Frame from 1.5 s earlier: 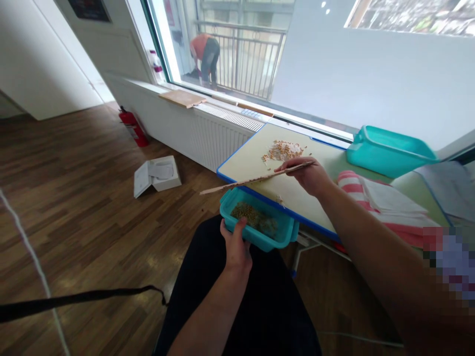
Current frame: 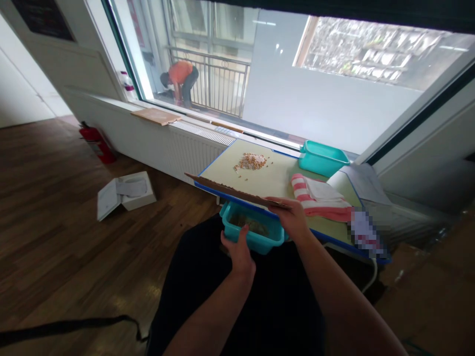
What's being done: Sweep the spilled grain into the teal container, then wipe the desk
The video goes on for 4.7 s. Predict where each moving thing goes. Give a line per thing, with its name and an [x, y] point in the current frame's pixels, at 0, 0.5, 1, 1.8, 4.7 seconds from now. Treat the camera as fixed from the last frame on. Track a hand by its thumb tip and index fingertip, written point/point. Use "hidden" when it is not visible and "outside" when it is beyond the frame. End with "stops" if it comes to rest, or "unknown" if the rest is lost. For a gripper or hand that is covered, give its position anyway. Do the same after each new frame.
brown cardboard piece: [237, 194] [251, 197] [252, 198] [262, 201] hidden
teal plastic container with grain: [252, 226] [256, 227] [250, 225] [251, 226] [230, 218]
left hand: [245, 224]/[224, 229] [244, 226]/[227, 228] [240, 225]/[224, 226] [242, 227]/[225, 226] [219, 220]/[205, 223]
right hand: [268, 208]/[263, 199] [279, 212]/[274, 204] [281, 207]/[277, 200] [290, 212]/[290, 204] unknown

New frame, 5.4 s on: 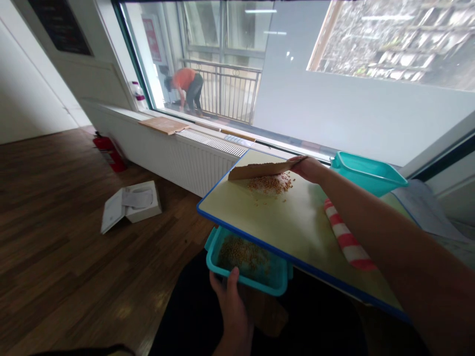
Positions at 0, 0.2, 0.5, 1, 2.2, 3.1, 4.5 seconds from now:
brown cardboard piece: [266, 169] [266, 172] [267, 175] [269, 179] [272, 187] [249, 184] [257, 202]
teal plastic container with grain: [247, 261] [248, 263] [250, 264] [252, 264] [247, 262] [215, 243] [243, 258]
pile of spilled grain: [271, 183] [271, 185] [273, 188] [273, 192] [274, 200] [272, 205] [272, 205]
left hand: [230, 266]/[213, 263] [232, 267]/[214, 264] [235, 268]/[216, 263] [236, 269]/[218, 264] [231, 257]/[215, 257] [197, 238]/[180, 243] [227, 253]/[207, 252]
right hand: [290, 167]/[289, 162] [293, 169]/[291, 164] [294, 171]/[294, 165] [296, 173]/[297, 167] [299, 177]/[298, 173] [275, 184]/[272, 173] [283, 189]/[280, 189]

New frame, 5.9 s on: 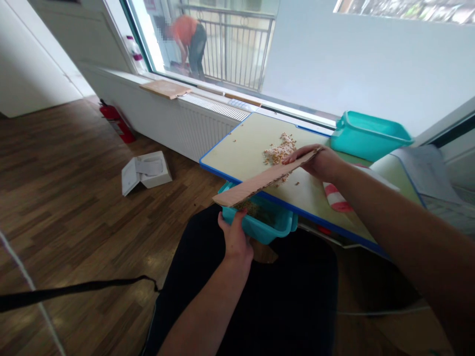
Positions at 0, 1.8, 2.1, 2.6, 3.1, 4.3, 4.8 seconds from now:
brown cardboard piece: [264, 179] [367, 190] [358, 197] [346, 191] [342, 190] [321, 184] [306, 180]
teal plastic container with grain: [259, 216] [282, 227] [282, 228] [277, 227] [275, 222] [265, 214] [261, 213]
pile of spilled grain: [281, 154] [285, 163] [285, 163] [285, 163] [285, 163] [284, 161] [281, 162]
left hand: [244, 207]/[224, 207] [270, 220]/[247, 215] [269, 221]/[246, 216] [265, 219]/[244, 214] [261, 215]/[242, 211] [253, 210]/[237, 208] [250, 208]/[233, 206]
right hand: [293, 161]/[292, 161] [387, 238]/[381, 217] [371, 232]/[375, 221] [362, 224]/[367, 219] [353, 220]/[360, 216] [326, 209]/[327, 210] [307, 206]/[310, 206]

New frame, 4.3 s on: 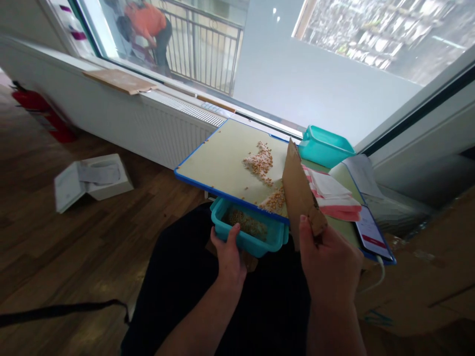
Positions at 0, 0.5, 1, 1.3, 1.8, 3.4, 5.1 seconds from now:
brown cardboard piece: [300, 196] [289, 193] [288, 194] [313, 175] [247, 98] [220, 125] [215, 151]
teal plastic container with grain: [249, 224] [244, 224] [239, 221] [239, 220] [230, 220] [181, 195] [186, 195]
left hand: [236, 222]/[219, 220] [234, 221]/[214, 219] [229, 218]/[209, 218] [226, 217]/[207, 218] [212, 216]/[197, 221] [153, 186]/[152, 182] [159, 182]/[172, 183]
right hand: [307, 220]/[306, 219] [292, 219]/[293, 217] [293, 217]/[295, 235] [324, 197]/[328, 201] [259, 109]/[261, 110] [242, 132]/[239, 126] [241, 151]/[235, 145]

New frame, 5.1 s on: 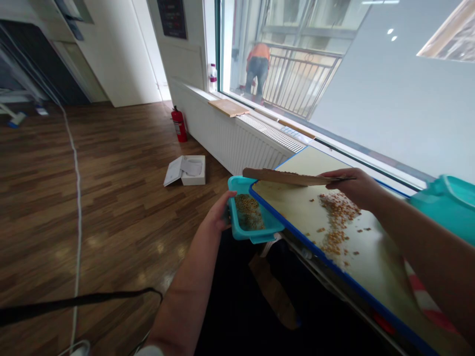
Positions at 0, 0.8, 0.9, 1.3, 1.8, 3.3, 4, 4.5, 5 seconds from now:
brown cardboard piece: [293, 179] [289, 192] [289, 194] [288, 203] [296, 218] hidden hidden outside [465, 321]
teal plastic container with grain: [252, 211] [255, 223] [256, 226] hidden hidden [293, 263] [278, 244] stops
left hand: [237, 193]/[243, 195] [235, 203]/[243, 202] [236, 207]/[244, 204] unknown
right hand: [325, 187]/[319, 178] [322, 198]/[314, 189] [322, 199]/[313, 191] [325, 208]/[313, 200] [336, 225]/[323, 215] unknown

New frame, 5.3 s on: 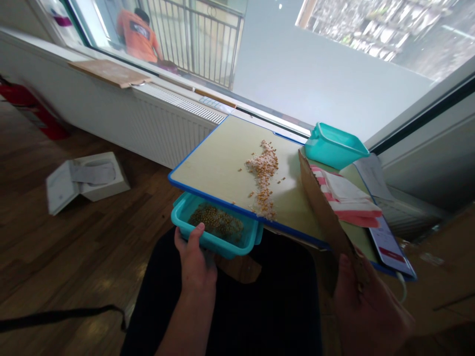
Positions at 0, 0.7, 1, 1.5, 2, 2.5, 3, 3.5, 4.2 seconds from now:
brown cardboard piece: [329, 218] [326, 209] [322, 204] [321, 203] [306, 199] [298, 202] [294, 210] [287, 211] [273, 211]
teal plastic container with grain: [216, 224] [216, 224] [216, 223] [216, 225] [217, 224] [233, 229] [241, 230] [238, 227] [232, 226]
pile of spilled grain: [264, 173] [264, 173] [264, 173] [264, 173] [265, 173] [261, 178] [260, 182] [260, 187] [254, 189]
left hand: [202, 223]/[182, 220] [202, 224]/[183, 219] [201, 224]/[183, 219] [202, 223]/[184, 219] [202, 222]/[185, 218] [217, 225]/[196, 224] [226, 227]/[204, 228] [224, 225]/[201, 228] [221, 224]/[196, 229]
right hand: [346, 262]/[365, 244] [352, 251]/[368, 227] [346, 247]/[357, 220] [337, 239]/[340, 217] [327, 236]/[326, 219] [319, 240]/[322, 226] [312, 252]/[317, 235] [301, 254]/[306, 235] [281, 259]/[289, 239]

